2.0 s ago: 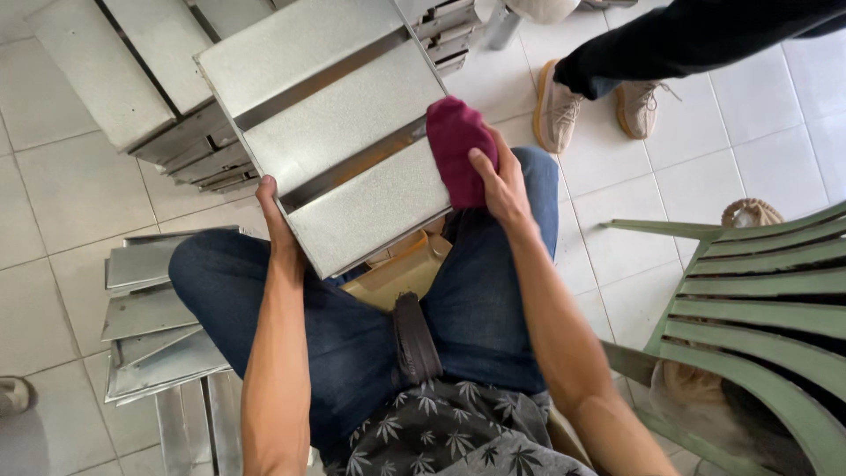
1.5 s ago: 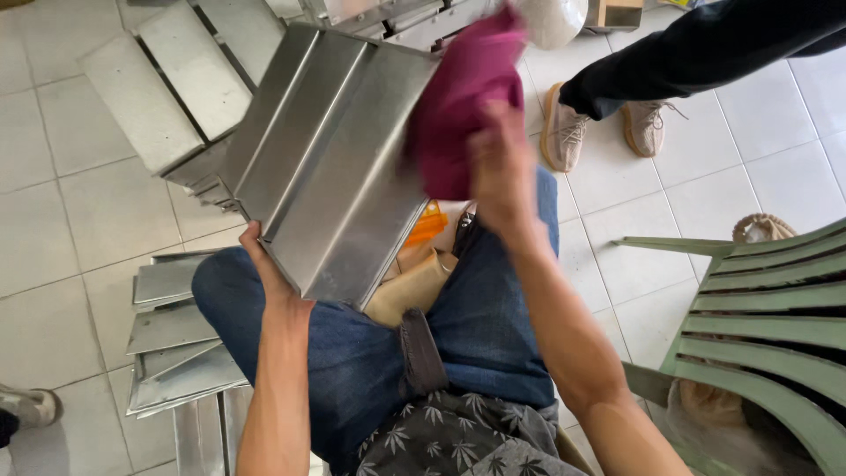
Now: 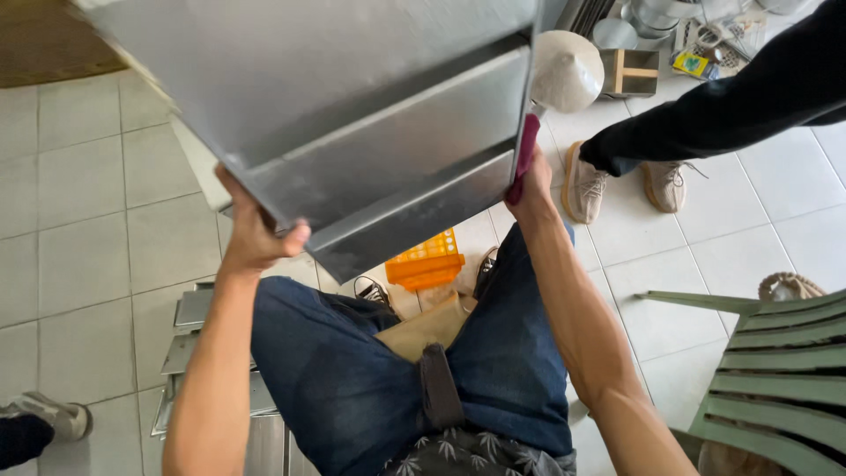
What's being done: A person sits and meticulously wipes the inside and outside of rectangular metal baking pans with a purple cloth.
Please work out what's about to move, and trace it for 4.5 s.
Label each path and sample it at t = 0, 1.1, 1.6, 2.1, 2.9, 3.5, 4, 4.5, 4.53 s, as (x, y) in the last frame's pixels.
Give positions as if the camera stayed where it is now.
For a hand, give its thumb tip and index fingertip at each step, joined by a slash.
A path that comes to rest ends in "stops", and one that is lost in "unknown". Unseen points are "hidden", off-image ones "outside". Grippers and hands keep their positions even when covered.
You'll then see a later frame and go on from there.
metal triple loaf pan with one lid: (370, 132) (416, 140) (405, 152) (398, 158) (379, 163) (459, 118) (433, 157) (401, 154) (404, 157)
purple cloth: (525, 156) (606, 41) (461, 82) (464, 84) (462, 93) (343, 177) (431, 137) (484, 68) (482, 67)
left hand: (327, 246)/(255, 168) (367, 261)/(346, 240) (277, 164)/(322, 180) (263, 155)/(303, 180) (234, 163)/(269, 197) (287, 170)/(308, 150) (267, 164)/(304, 190) (252, 157)/(300, 172) (255, 155)/(303, 182)
right hand: (532, 145)/(515, 157) (660, 50)/(640, 56) (475, 102)/(445, 70) (484, 114)/(448, 78) (464, 114)/(428, 85) (324, 239)/(286, 207) (418, 191)/(390, 163) (506, 81)/(491, 60) (507, 83)/(492, 62)

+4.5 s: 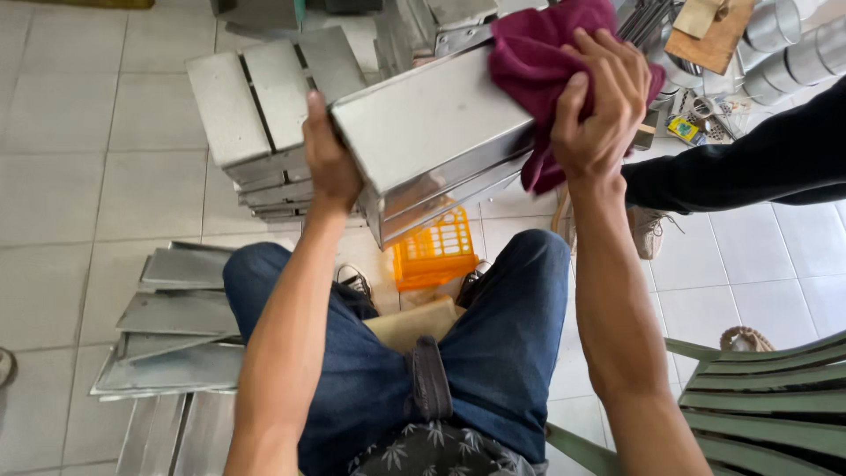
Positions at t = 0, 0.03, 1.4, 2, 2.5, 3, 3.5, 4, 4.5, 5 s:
metal triple loaf pan with one lid: (456, 139) (459, 142) (442, 137) (398, 136) (455, 197) (414, 183) (417, 188) (415, 193) stops
purple cloth: (555, 73) (553, 72) (533, 168) (483, 198) (514, 170) (548, 139) (524, 149) (460, 160) (459, 169) (458, 171)
left hand: (307, 111)/(346, 137) (313, 109)/(349, 147) (296, 114)/(331, 164) (246, 110)/(297, 163) (366, 256)/(373, 267) (447, 330)/(423, 310) (465, 319)/(449, 308) (462, 318)/(459, 305) (317, 226)/(313, 236) (319, 224)/(318, 233)
right hand: (576, 88)/(561, 68) (576, 91)/(562, 69) (579, 155)/(561, 148) (520, 172)/(493, 171) (542, 180)/(524, 171) (568, 136)/(553, 150) (529, 128)/(531, 147) (447, 185)/(459, 180) (439, 194)/(456, 194) (441, 192)/(454, 194)

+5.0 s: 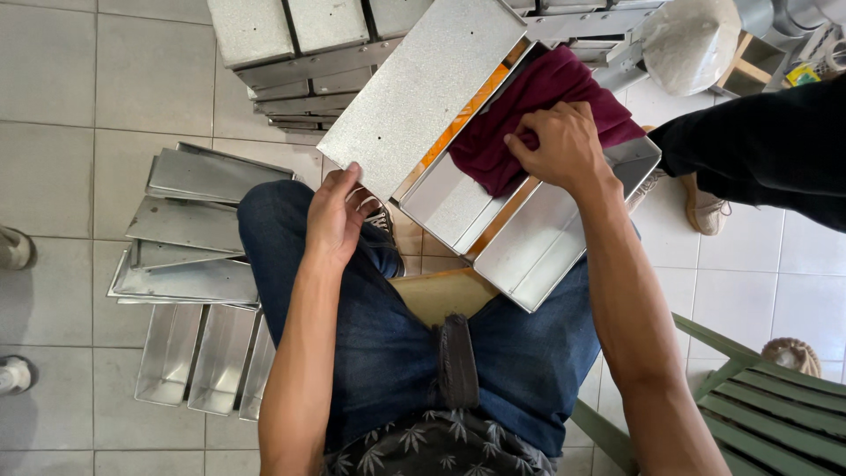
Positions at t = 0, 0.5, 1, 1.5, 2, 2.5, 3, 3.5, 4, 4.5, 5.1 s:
left hand: (355, 171)/(352, 181) (323, 155)/(353, 178) (331, 159)/(350, 183) (341, 167)/(348, 185) (305, 159)/(351, 178) (342, 152)/(353, 170) (316, 161)/(353, 167) (322, 161)/(330, 165) (364, 95)/(365, 95) (372, 101)/(366, 95) (390, 107)/(380, 96)
right hand: (510, 146)/(525, 149) (512, 147)/(527, 150) (513, 145)/(527, 152) (514, 145)/(527, 150) (514, 145)/(525, 148) (512, 143)/(524, 146) (535, 83)/(539, 86) (525, 40)/(527, 46) (520, 43)/(520, 57) (517, 45)/(521, 57) (539, 76)/(555, 64)

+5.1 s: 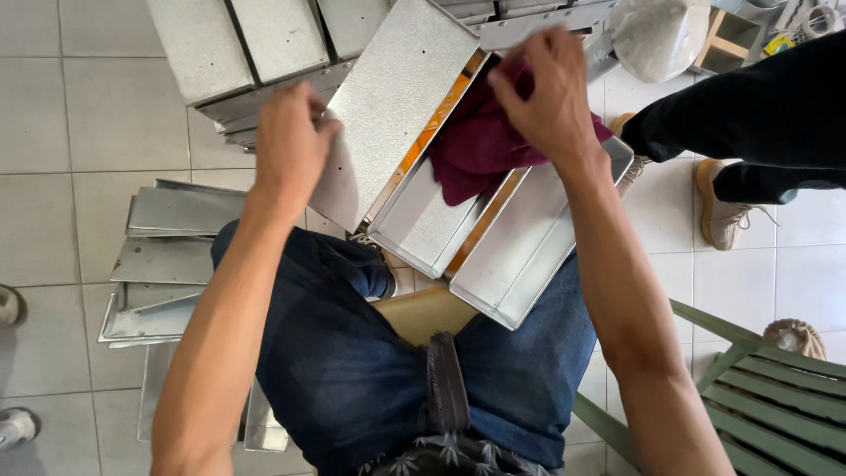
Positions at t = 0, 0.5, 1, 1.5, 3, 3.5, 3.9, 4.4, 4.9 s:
purple cloth: (496, 135) (515, 118) (507, 127) (505, 119) (501, 110) (503, 111) (503, 111) (472, 69) (387, 77)
left hand: (346, 131)/(335, 120) (396, 179)/(394, 152) (359, 250)/(348, 244) (356, 234)/(360, 230) (311, 206)/(326, 209) (336, 198)/(338, 205) (324, 204)/(335, 215) (347, 210)/(338, 220) (348, 215)/(340, 215)
right hand: (494, 85)/(508, 72) (476, 157)/(487, 142) (476, 176)/(496, 142) (491, 131)/(494, 121) (510, 112)/(517, 121) (510, 114)/(516, 122) (510, 114)/(517, 122) (465, 86)/(456, 60) (360, 137)/(349, 95)

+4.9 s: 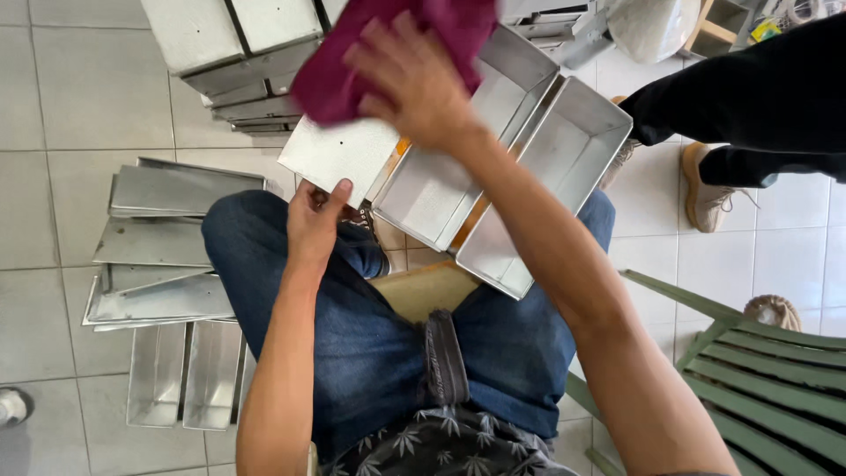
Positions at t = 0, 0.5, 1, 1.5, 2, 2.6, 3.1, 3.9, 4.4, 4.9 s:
metal triple loaf pan with one lid: (456, 135) (457, 133) (458, 135) (460, 132) (464, 134) (457, 136) (457, 140) (467, 130) (460, 69) (171, 203)
purple cloth: (390, 50) (447, 123) (496, 93) (461, 138) (431, 196) (577, 139) (527, 204) (583, 216) (595, 161) (208, 189)
left hand: (349, 193)/(340, 194) (349, 191)/(342, 181) (353, 193)/(346, 183) (361, 190)/(344, 201) (359, 189)/(334, 202) (457, 273)/(452, 239) (460, 273)/(452, 241) (352, 135)/(318, 120) (168, 140)/(180, 170) unknown
right hand: (362, 112)/(351, 69) (470, 114)/(467, 101) (468, 134)/(474, 88) (446, 174)/(445, 133) (439, 208)/(433, 180) (524, 165)/(549, 129) (508, 228)/(510, 201) (573, 188)/(609, 187) (580, 128)/(595, 125) (165, 153)/(186, 155)

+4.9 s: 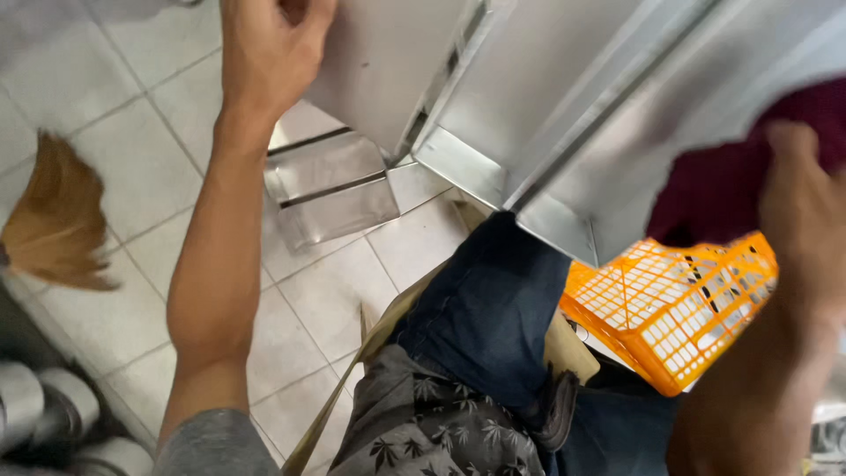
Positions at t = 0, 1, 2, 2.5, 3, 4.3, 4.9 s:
metal triple loaf pan with one lid: (568, 79) (446, 28) (360, 119) (297, 184) (303, 176) (315, 169) (316, 173)
purple cloth: (734, 178) (514, 143) (467, 162) (394, 161) (393, 180) (403, 203) (405, 205)
open metal triple loaf pan: (328, 172) (336, 150) (300, 190) (301, 162) (301, 162) hidden hidden
right hand: (784, 145)/(779, 159) (525, 114)/(548, 116) (465, 154)/(472, 141) (385, 166)/(397, 148) (388, 190)/(399, 173) (389, 221)/(398, 194) (393, 216)/(405, 186)

